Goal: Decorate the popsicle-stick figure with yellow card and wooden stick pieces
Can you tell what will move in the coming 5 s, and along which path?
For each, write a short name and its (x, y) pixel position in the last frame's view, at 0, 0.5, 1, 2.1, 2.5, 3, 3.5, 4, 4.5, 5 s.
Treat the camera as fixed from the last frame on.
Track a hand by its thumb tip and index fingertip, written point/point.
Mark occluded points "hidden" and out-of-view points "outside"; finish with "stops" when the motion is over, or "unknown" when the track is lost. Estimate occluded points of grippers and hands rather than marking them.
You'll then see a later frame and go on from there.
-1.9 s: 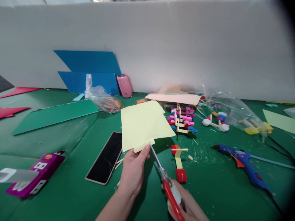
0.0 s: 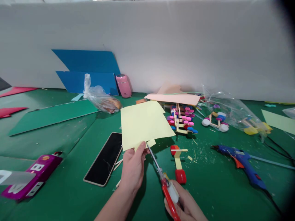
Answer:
large yellow card sheet: (144, 124) (143, 117) hidden (135, 110) stops
red and yellow handled scissors: (197, 177) (211, 175) (218, 165) (227, 169) (227, 169) (227, 169) (227, 169) (227, 169) (221, 172) (219, 188)
small yellow card piece: (151, 143) (184, 164) (184, 164) (195, 175) (200, 180) (170, 167) (181, 173) (179, 171) (174, 165) (175, 154)
left hand: (146, 141)/(146, 140) (143, 132)/(143, 134) unknown

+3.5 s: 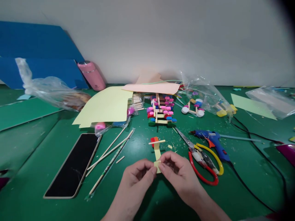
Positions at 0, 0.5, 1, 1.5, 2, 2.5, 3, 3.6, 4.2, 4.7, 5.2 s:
red and yellow handled scissors: (198, 155) (198, 155) (196, 155) (191, 174) (178, 176) (176, 175) (177, 177) (178, 178) (192, 175) (202, 173) (203, 164)
small yellow card piece: (158, 166) (156, 165) (151, 160) (151, 149) (157, 141) (155, 139) (157, 140) (158, 141) (165, 142) (172, 146) (169, 150)
left hand: (159, 168)/(159, 177) (157, 163)/(157, 169) (152, 157)/(152, 165) (152, 149)/(152, 154) (157, 140)/(158, 142) (157, 139)/(158, 141) (159, 141)/(160, 144) (161, 140)/(162, 144) (168, 141)/(171, 149) (175, 144)/(177, 152) (169, 147)/(172, 163)
right hand: (158, 164)/(159, 169) (168, 163)/(163, 162) (207, 167)/(205, 152) (192, 200)/(186, 166) (175, 174)/(168, 176) (171, 197)/(170, 169) (175, 174)/(168, 173) (179, 187)/(169, 176) unknown

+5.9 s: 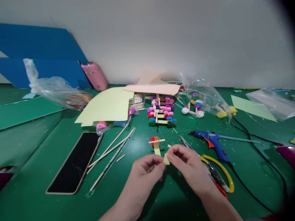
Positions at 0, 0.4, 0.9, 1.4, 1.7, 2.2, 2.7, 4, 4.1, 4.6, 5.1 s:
small yellow card piece: (167, 159) (156, 144) (151, 140) (150, 141) (150, 144) (152, 143) (154, 144) (155, 150) (156, 152) (158, 154) (157, 155)
left hand: (166, 163)/(168, 166) (151, 153)/(152, 154) (154, 144)/(153, 141) (154, 144)/(155, 145) (154, 144)/(155, 145) (151, 143)/(155, 146) (153, 141)/(155, 146) (149, 147)/(150, 150) (154, 151)/(154, 156) (158, 153)/(157, 159) (156, 152)/(154, 159)
right hand: (168, 154)/(168, 161) (161, 143)/(158, 144) (152, 135)/(152, 139) (153, 137)/(152, 141) (154, 144)/(150, 145) (156, 147)/(151, 147) (179, 134)/(175, 133) (160, 152)/(157, 160) (160, 156)/(158, 164) (211, 178)/(209, 163) (207, 183)/(202, 164)

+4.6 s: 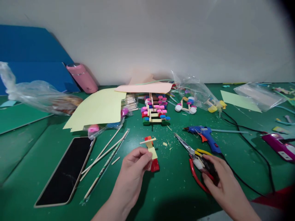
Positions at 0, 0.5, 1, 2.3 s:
red and yellow handled scissors: (196, 160) (198, 160) (172, 175) (171, 176)
small yellow card piece: (153, 153) (151, 154) (149, 145) (154, 147)
left hand: (152, 152)/(152, 158) (150, 152)/(148, 159) (149, 145)/(148, 149) (155, 146)/(155, 151)
right hand: (205, 171)/(203, 157) (201, 176)/(196, 159) (168, 173)/(164, 176) (167, 173)/(162, 177)

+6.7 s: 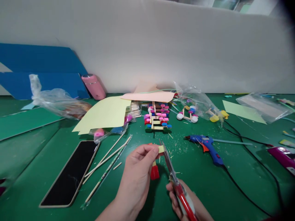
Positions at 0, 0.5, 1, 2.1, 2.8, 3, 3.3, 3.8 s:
red and yellow handled scissors: (176, 184) (178, 183) hidden (179, 165) stops
small yellow card piece: (160, 149) (164, 151) (167, 152) (156, 175) (137, 172) (136, 170) (139, 167) (140, 168)
blue hot glue gun: (207, 144) (207, 144) (207, 144) (205, 142) (170, 165) (165, 166) (163, 169) (165, 168)
left hand: (161, 148)/(159, 151) (162, 148)/(163, 153) (165, 149)/(166, 153) (155, 176)/(155, 178) (134, 173)/(135, 178) (133, 170)/(135, 176) (136, 169)/(138, 172) (137, 171)/(139, 174)

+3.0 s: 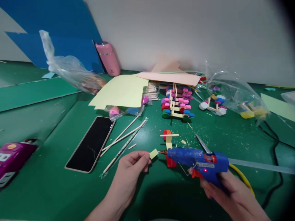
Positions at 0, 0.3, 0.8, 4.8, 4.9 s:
blue hot glue gun: (203, 162) (196, 163) (197, 163) hidden hidden
right hand: (204, 181)/(198, 177) (201, 186)/(194, 168) (203, 185)/(195, 167) unknown

